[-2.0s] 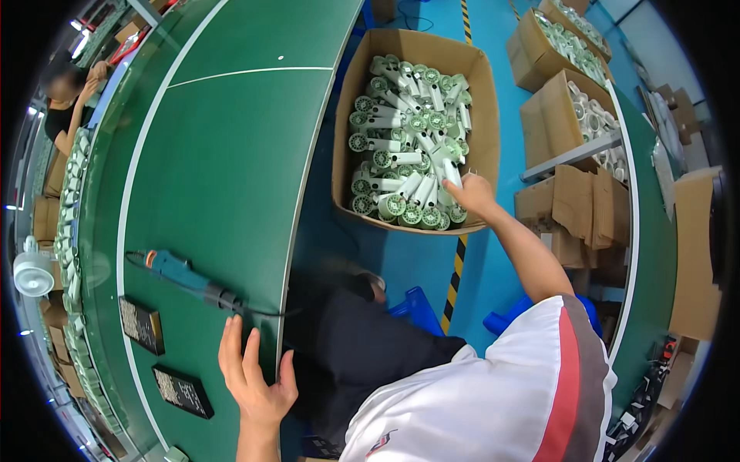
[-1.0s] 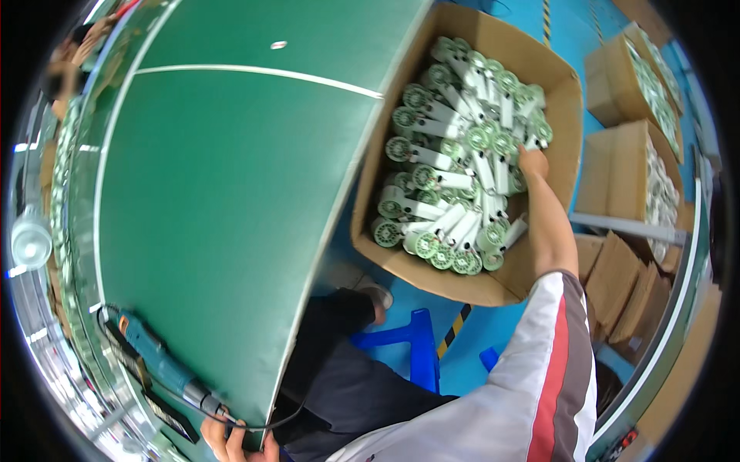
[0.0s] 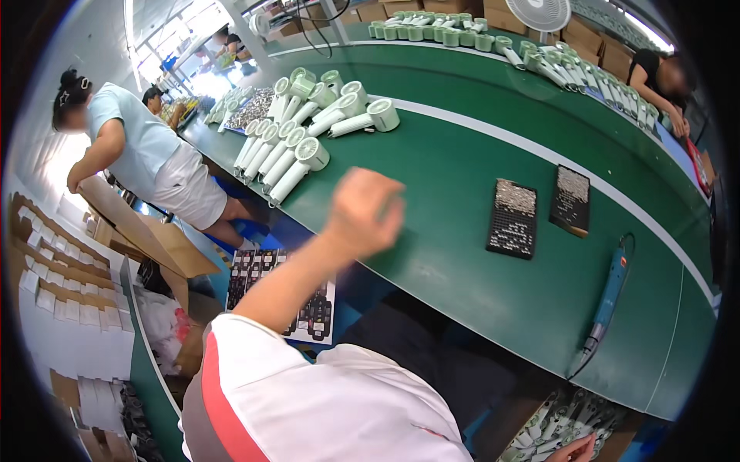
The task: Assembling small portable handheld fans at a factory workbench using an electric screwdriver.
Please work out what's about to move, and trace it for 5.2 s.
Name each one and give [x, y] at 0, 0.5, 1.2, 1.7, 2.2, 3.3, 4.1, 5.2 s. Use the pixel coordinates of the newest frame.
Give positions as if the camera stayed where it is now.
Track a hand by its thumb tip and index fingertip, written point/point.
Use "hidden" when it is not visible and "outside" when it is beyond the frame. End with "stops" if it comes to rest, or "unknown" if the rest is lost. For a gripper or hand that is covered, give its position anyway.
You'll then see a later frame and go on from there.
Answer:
pale green handheld fan: [298, 170] [305, 168] [401, 183] [463, 208] [468, 208] [492, 188] [480, 189] [479, 193]
teal corded electric screwdriver: [609, 295] [609, 295] [609, 295] [609, 295] [609, 295] [634, 286] [618, 195] hidden
left hand: [394, 205]/[396, 192] [310, 177]/[295, 173] [419, 193]/[407, 175] [434, 214]/[454, 231] [472, 237]/[464, 239] [499, 204]/[496, 208] [484, 209]/[480, 220] [488, 210]/[481, 218]
right hand: [593, 432]/[591, 438] [546, 374]/[552, 362] [393, 237]/[405, 216] [462, 260]/[445, 242] [467, 254]/[453, 245] [625, 285]/[634, 295] [650, 189]/[622, 174] unknown

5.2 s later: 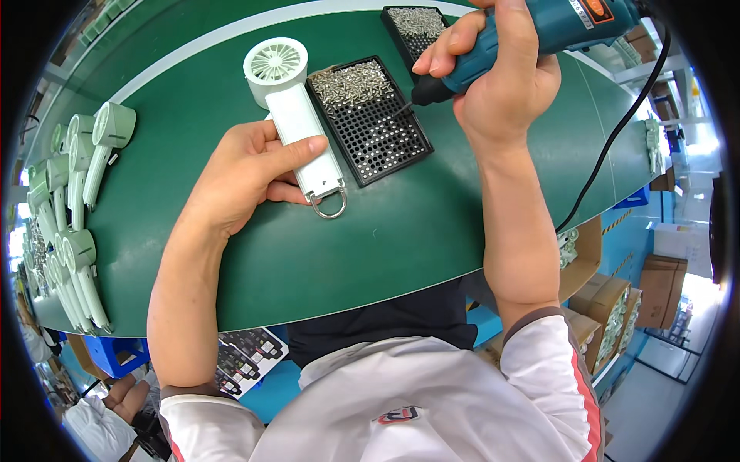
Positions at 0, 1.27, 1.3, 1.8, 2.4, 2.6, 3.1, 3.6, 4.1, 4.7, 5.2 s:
pale green handheld fan: [295, 118] [299, 118] [298, 119] [301, 117] [300, 118] [302, 118] [299, 116] [300, 103] [293, 80] [272, 73] [314, 204]
teal corded electric screwdriver: hidden [528, 30] [533, 34] [463, 110] [330, 132] [278, 140] [167, 157] [578, 55] [544, 105] [542, 125] [542, 125]
left hand: [327, 136]/[320, 145] [320, 112]/[325, 143] [322, 114]/[326, 143] [332, 135]/[327, 145] [333, 137]/[328, 146] [333, 137]/[327, 147] [328, 132]/[330, 138] [339, 133]/[330, 136] [333, 127]/[299, 120] [332, 119]/[287, 122] [199, 194]/[221, 103]

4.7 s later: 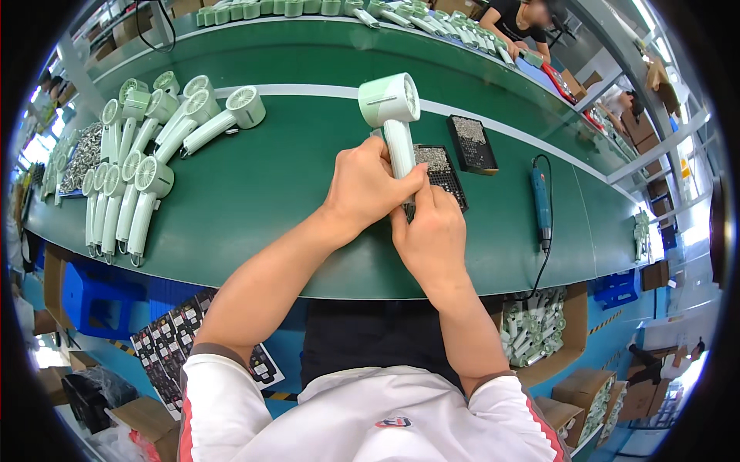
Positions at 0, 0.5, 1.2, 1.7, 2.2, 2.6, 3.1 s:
pale green handheld fan: [397, 134] [392, 222] [412, 237] [405, 229] [399, 232] [395, 249] [381, 243]
left hand: [425, 170]/[393, 166] [337, 180]/[367, 136] [381, 226]/[422, 176] [382, 218]/[414, 158] [377, 229]/[416, 168] [377, 238]/[414, 157] [360, 215]/[381, 158]
right hand: [394, 206]/[423, 172] [424, 260]/[400, 266] [449, 240]/[447, 217] [394, 206]/[402, 171] [395, 216]/[400, 183] [376, 213]/[416, 194] [419, 212]/[432, 208]

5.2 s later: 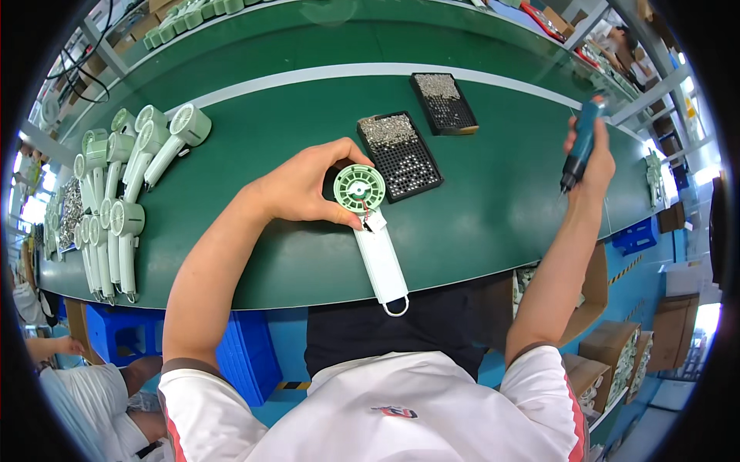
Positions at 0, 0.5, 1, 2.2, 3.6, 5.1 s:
teal corded electric screwdriver: [582, 143] [546, 85] [494, 95] [461, 90] [393, 121] [485, 106]
right hand: [594, 117]/[575, 118] [577, 58]/[542, 43] [501, 57]/[475, 63] [442, 68]/[435, 83] [422, 52]/[344, 74] [517, 82]/[450, 68]

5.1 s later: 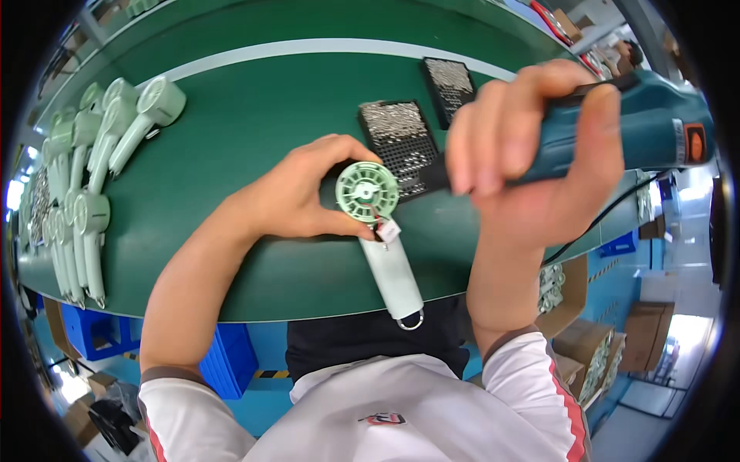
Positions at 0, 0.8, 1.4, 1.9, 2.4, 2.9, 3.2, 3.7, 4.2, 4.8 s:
teal corded electric screwdriver: [572, 136] [531, 102] [523, 95] [517, 82] [547, 107] [517, 106] [464, 74] [422, 57] [550, 96] [499, 104]
right hand: [594, 109]/[528, 71] [503, 56]/[484, 71] [492, 54]/[472, 74] [476, 51]/[462, 63] [572, 66]/[514, 45] [516, 48]/[450, 40] [397, 51]/[374, 59] [360, 48]/[353, 71] [542, 58]/[512, 55] [494, 44]/[471, 62]

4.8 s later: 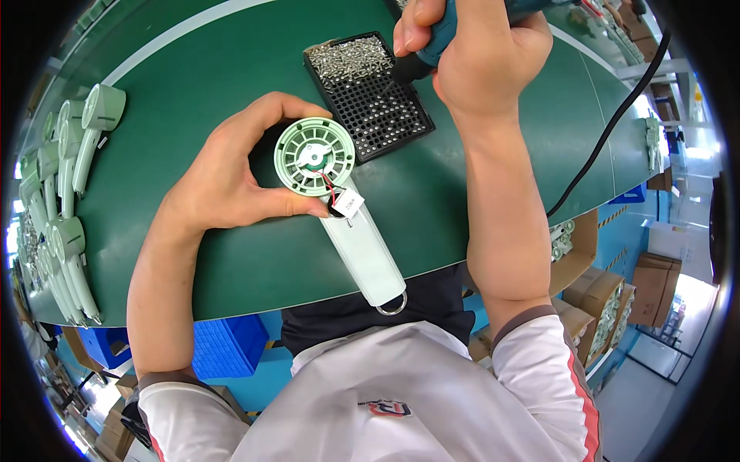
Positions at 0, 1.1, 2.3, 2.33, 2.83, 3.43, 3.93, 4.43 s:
pale green handheld fan: [342, 209] [346, 206] [349, 207] [350, 208] [351, 209] [356, 194] [355, 193] [348, 187]
teal corded electric screwdriver: [474, 17] [566, 55] [453, 34] [451, 38] [409, 31] [566, 97] [524, 97] [543, 148]
left hand: [320, 218]/[319, 121] [329, 210]/[327, 120] [333, 205]/[330, 122] [333, 204]/[330, 121] [334, 204]/[332, 122] [334, 190]/[339, 110] [314, 188]/[330, 121] [313, 187]/[318, 119]

